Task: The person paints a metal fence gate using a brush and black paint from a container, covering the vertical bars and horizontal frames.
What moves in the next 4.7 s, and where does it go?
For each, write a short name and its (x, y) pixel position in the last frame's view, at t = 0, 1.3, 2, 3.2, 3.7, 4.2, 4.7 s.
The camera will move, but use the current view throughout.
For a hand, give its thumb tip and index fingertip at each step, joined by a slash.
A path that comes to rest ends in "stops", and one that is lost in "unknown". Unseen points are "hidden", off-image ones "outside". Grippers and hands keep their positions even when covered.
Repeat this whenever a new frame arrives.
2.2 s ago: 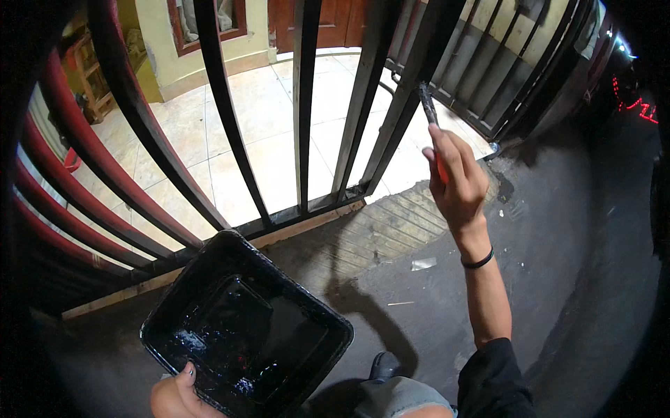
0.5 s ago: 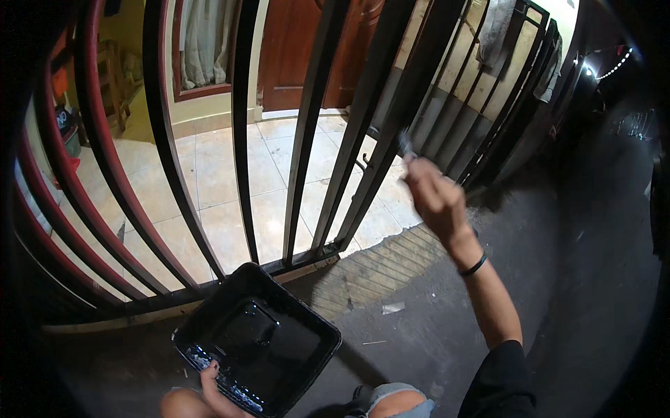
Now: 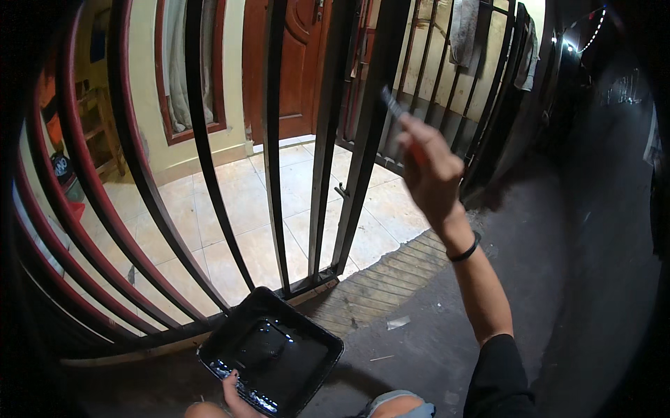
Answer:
black square paint container: (269, 351) (272, 344) (254, 341) (235, 358) (227, 370) (292, 369) (313, 354)
paintbrush with orange-tipped handle: (403, 123) (397, 186) (389, 244) (373, 275) (371, 286) (403, 309) (361, 326)
left hand: (233, 371)/(251, 358) (242, 357)/(248, 346) (253, 360)/(236, 340) (232, 382)/(212, 368) (203, 399)/(208, 381) (259, 389)/(271, 373) (279, 373)/(293, 358)
right hand: (400, 140)/(407, 118) (393, 200)/(402, 185) (401, 249)/(387, 247) (386, 271)/(376, 273) (386, 285)/(377, 285) (443, 284)/(418, 294) (362, 309)/(370, 311)

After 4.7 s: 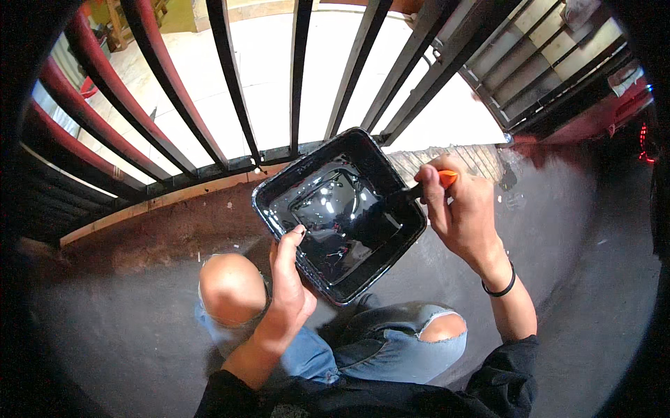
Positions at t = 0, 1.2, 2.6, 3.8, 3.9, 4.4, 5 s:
black square paint container: (338, 214) (326, 193) (276, 201) hidden hidden hidden hidden
paintbrush with orange-tipped handle: (410, 193) (433, 191) (379, 126) hidden hidden hidden hidden
left hand: (294, 228)/(313, 215) (271, 207)/(295, 192) (223, 238)/(245, 217) unknown
right hand: (420, 173)/(426, 179) (454, 188)/(440, 187) (421, 84)/(414, 110) unknown

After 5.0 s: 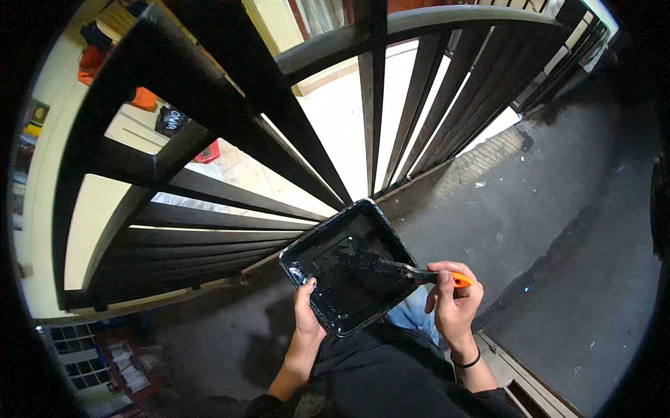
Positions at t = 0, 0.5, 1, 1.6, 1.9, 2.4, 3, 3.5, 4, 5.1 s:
black square paint container: (351, 266) (357, 257) (359, 262) (362, 271) (368, 281) (366, 292) (369, 293) (371, 273) (369, 259) (363, 268)
paintbrush with orange-tipped handle: (414, 272) (395, 254) (413, 267) (427, 276) (437, 288) (452, 285) (453, 297) (461, 277) (440, 255) (514, 101)
left hand: (310, 280)/(324, 270) (325, 277)/(335, 265) (331, 287)/(338, 272) (333, 298)/(337, 278) (336, 309)/(343, 288) (333, 320)/(341, 297) (335, 325)/(343, 302) (332, 306)/(341, 281) (330, 288)/(338, 272) (328, 302)/(335, 279)
right hand: (442, 270)/(432, 269) (402, 257)/(403, 255) (418, 274)/(421, 270) (442, 281)/(439, 277) (454, 289)/(450, 283) (482, 272)/(465, 273) (489, 285)/(468, 283) (486, 271)/(468, 267) (478, 244)/(459, 247) (505, 137)/(521, 112)

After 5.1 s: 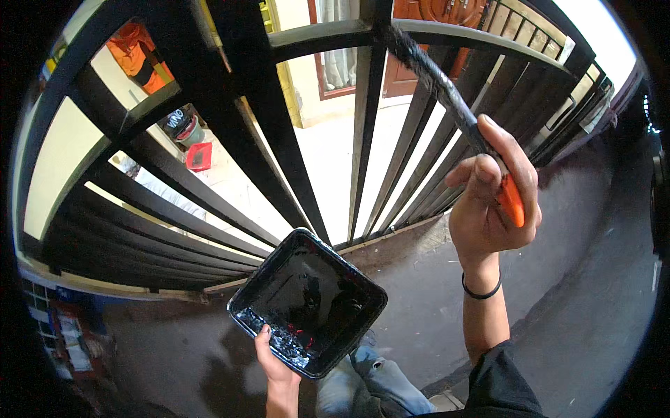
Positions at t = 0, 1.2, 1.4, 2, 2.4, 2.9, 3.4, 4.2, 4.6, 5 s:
black square paint container: (307, 303) (278, 326) (278, 328) (276, 330) (279, 326) (276, 320) (266, 322) (270, 322) (272, 319) (272, 333)
paintbrush with orange-tipped handle: (463, 117) (360, 225) (365, 194) (365, 168) (374, 134) (374, 150) (378, 95) (379, 170) (353, 206) (320, 178)
left hand: (262, 327)/(276, 308) (237, 345)/(247, 324) (236, 347)/(246, 328) (233, 352)/(247, 334) (237, 348)/(255, 335) (234, 340)/(257, 329) (222, 343)/(241, 327) (222, 339)/(238, 322) (228, 341)/(242, 325) (232, 353)/(250, 343)
right hand: (451, 159)/(473, 130) (361, 240)/(362, 226) (363, 215)/(367, 199) (365, 186)/(371, 173) (375, 171)/(384, 141) (376, 179)/(385, 152) (375, 125)/(389, 82) (374, 188)/(386, 165) (352, 222)/(355, 203) (325, 202)/(318, 184)

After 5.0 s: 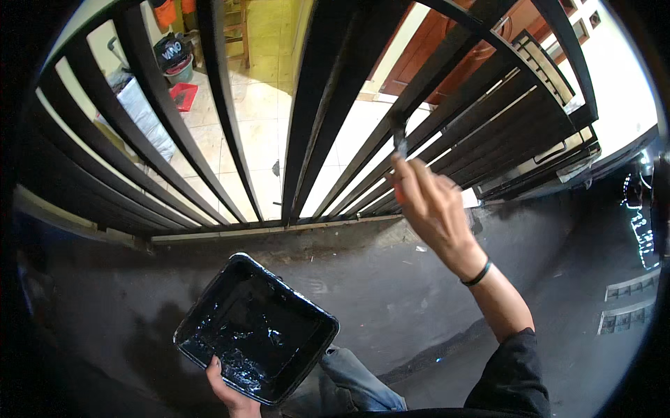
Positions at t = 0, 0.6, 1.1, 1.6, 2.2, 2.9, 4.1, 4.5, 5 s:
black square paint container: (256, 329) (219, 326) (211, 317) (211, 315) (218, 302) (221, 280) (212, 288) (218, 290) (276, 296)
paintbrush with orange-tipped handle: (401, 152) (392, 166) (378, 187) (344, 204) (365, 215) (374, 218) (388, 209) (372, 224) (399, 209)
left hand: (207, 358)/(223, 339) (177, 348)/(192, 336) (205, 355)/(164, 333) (174, 337)/(167, 325) (174, 305)/(189, 300) (192, 287)/(195, 269) (187, 299)/(186, 278) (195, 305)/(195, 281) (233, 311)/(234, 292)
right hand: (395, 181)/(399, 159) (389, 191)/(385, 168) (377, 198)/(376, 185) (345, 220)/(344, 208) (378, 221)/(370, 218) (376, 227)/(375, 219) (402, 217)/(389, 208) (378, 231)/(371, 224) (402, 223)/(402, 213)

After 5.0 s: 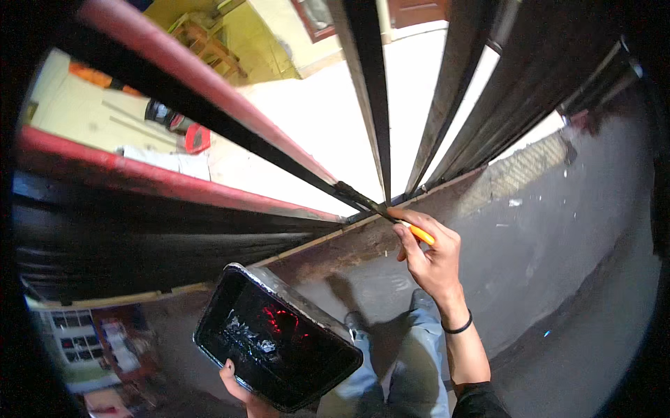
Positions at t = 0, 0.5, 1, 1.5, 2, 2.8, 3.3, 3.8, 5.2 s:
black square paint container: (276, 338) (297, 378) (308, 382) (306, 381) (301, 384) (282, 407) (234, 396) (193, 363) (175, 358)
paintbrush with orange-tipped handle: (384, 211) (372, 172) (330, 102) hidden hidden hidden hidden hidden hidden
left hand: (218, 359)/(232, 339) (249, 415)/(265, 386) outside/(280, 398) outside/(280, 398) outside/(284, 399) outside/(267, 401) (205, 410)/(220, 390) (162, 376)/(181, 351) (146, 364)/(160, 346)
right hand: (395, 231)/(393, 215) (390, 201)/(390, 182) (379, 238)/(379, 163) unknown

